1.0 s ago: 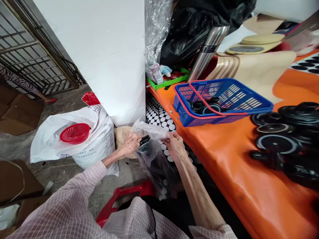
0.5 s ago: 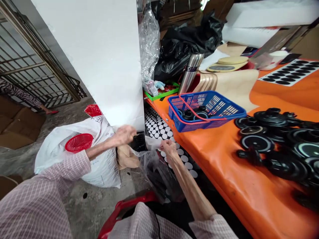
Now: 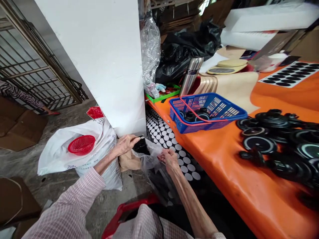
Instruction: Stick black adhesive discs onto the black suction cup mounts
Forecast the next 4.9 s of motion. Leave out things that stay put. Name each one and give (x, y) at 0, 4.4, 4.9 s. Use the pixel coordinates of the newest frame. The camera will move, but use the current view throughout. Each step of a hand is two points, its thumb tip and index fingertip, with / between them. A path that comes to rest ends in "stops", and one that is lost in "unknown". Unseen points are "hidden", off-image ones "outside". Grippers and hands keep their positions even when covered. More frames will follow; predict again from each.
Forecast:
long black adhesive disc sheet: (141, 145) (273, 159) (290, 144)
clear plastic bag: (156, 167) (146, 143) (146, 143)
left hand: (141, 140)/(139, 145) outside/(314, 140) (262, 159)/(256, 156)
right hand: (164, 146)/(163, 144) (301, 209)/(282, 194) outside/(300, 184)

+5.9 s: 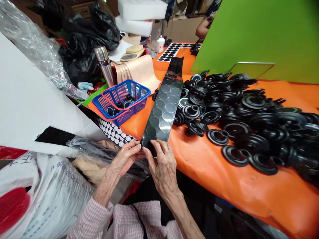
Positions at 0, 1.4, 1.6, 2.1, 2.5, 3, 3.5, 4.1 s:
long black adhesive disc sheet: (164, 106) (156, 106) stops
black suction cup mount: (196, 129) (196, 129) (195, 130) (192, 149) (185, 149) (184, 155) (188, 159) (185, 159)
black suction cup mount: hidden (215, 126) (215, 126) (206, 149) (203, 138) (193, 138) stops
black adhesive disc: (147, 142) (215, 176) (211, 182) (224, 153) (217, 124) (198, 160) (190, 160) (187, 160)
left hand: (142, 147)/(143, 148) (187, 134)/(179, 137) (198, 131)/(192, 131) (197, 151)/(189, 147) (188, 151)/(181, 144) (186, 160)/(183, 146) (188, 165)/(186, 150) (187, 163)/(185, 152)
right hand: (145, 149)/(147, 142) (230, 183)/(222, 182) (223, 186)/(214, 182) (232, 158)/(228, 160) (227, 129)/(224, 132) (209, 161)/(205, 165) (203, 162)/(197, 165) (198, 162)/(194, 165)

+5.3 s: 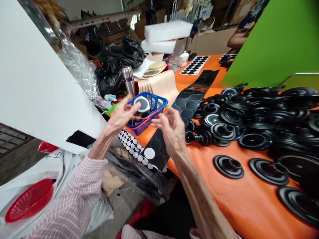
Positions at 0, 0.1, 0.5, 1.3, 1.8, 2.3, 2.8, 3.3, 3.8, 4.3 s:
long black adhesive disc sheet: (182, 110) (182, 110) (176, 123) (177, 128) (172, 129) stops
black suction cup mount: (228, 166) (228, 166) (228, 166) (228, 166) (237, 168) (232, 189) (222, 195) (220, 194) (214, 189) (202, 183)
black adhesive disc: hidden hidden (162, 165) (172, 173) (294, 231) (272, 221) (234, 201) (229, 198) (222, 193) (206, 184)
left hand: (141, 109)/(138, 103) (138, 117)/(136, 116) (155, 160)/(155, 155) (176, 174)/(168, 171) (252, 175)/(253, 168) (241, 187)/(245, 190) (226, 190)/(235, 189) (225, 191)/(235, 191) (224, 194)/(228, 187) (205, 178)/(206, 172)
right hand: (163, 120)/(161, 116) (166, 132)/(163, 129) (160, 166)/(162, 162) (181, 190)/(173, 178) outside/(298, 238) (304, 236)/(291, 238) (258, 210)/(246, 214) (248, 206)/(239, 208) (238, 203)/(235, 207) (211, 182)/(209, 184)

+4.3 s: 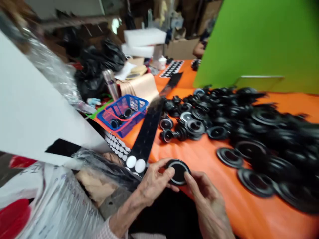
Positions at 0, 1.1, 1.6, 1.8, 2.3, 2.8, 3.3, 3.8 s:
long black adhesive disc sheet: (151, 126) (153, 118) (149, 121) stops
black suction cup mount: (165, 136) (165, 136) (165, 136) (165, 136) (167, 134) (175, 165) (180, 176) (179, 176)
black adhesive disc: hidden (141, 153) (156, 165) (164, 172) (196, 181) (198, 184) (182, 177) (179, 176)
left hand: (175, 166)/(178, 161) (135, 159)/(138, 156) (140, 161)/(138, 163) (164, 170)/(162, 172) (166, 135)/(165, 131) (177, 166)/(174, 160) (180, 182)/(179, 164) (178, 181)/(180, 167)
right hand: (182, 169)/(181, 171) (136, 154)/(136, 152) (150, 171)/(144, 164) (169, 178)/(167, 172) (205, 186)/(199, 184) (210, 189)/(205, 192) (195, 180)/(189, 185) (191, 179)/(188, 183)

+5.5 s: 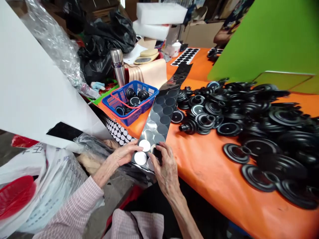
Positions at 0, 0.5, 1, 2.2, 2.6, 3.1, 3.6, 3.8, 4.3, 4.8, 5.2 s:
black suction cup mount: (177, 117) (177, 117) (177, 117) (189, 134) (188, 154) (187, 158) (187, 158) (186, 158) (178, 153) (141, 81) hidden
black adhesive disc: (157, 152) (159, 147) (168, 156) (216, 172) (205, 165) (192, 160) (190, 160) (188, 159) (179, 153) (141, 80) hidden
left hand: (147, 148)/(148, 143) (149, 148)/(150, 140) (174, 150)/(163, 150) (194, 130)/(185, 126) (193, 161)/(190, 144) (188, 165)/(187, 149) (187, 163)/(187, 151) (187, 159)/(186, 150) (180, 155)/(178, 146) (136, 105)/(133, 107) (149, 144)/(150, 142)
right hand: (152, 152)/(153, 147) (163, 149)/(160, 148) (164, 162)/(165, 150) (221, 175)/(217, 164) (215, 165)/(206, 168) (202, 162)/(194, 165) (198, 161)/(193, 165) (196, 161)/(193, 165) (187, 156)/(190, 158) (160, 95)/(159, 98) (156, 148)/(156, 141)

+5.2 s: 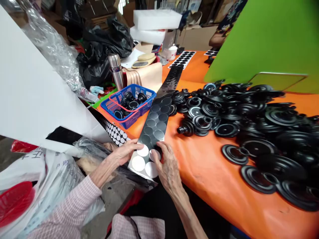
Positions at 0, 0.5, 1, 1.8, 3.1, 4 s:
long black adhesive disc sheet: (159, 116) (159, 113) (165, 112) (168, 114) stops
black suction cup mount: (187, 128) (187, 128) (187, 128) (191, 139) (178, 153) (183, 163)
black suction cup mount: hidden hidden hidden (208, 145) (220, 153) (220, 153)
black adhesive disc: hidden (149, 140) (162, 148) hidden (207, 170) (188, 166)
left hand: (147, 147)/(148, 145) (149, 150)/(151, 146) (170, 149)/(161, 151) (200, 146)/(197, 134) (188, 159)/(183, 152) (187, 171)/(186, 155)
right hand: (154, 151)/(154, 144) (152, 142)/(150, 143) (164, 159)/(164, 147) (200, 149)/(211, 136) (216, 177)/(220, 167) (202, 168)/(194, 172)

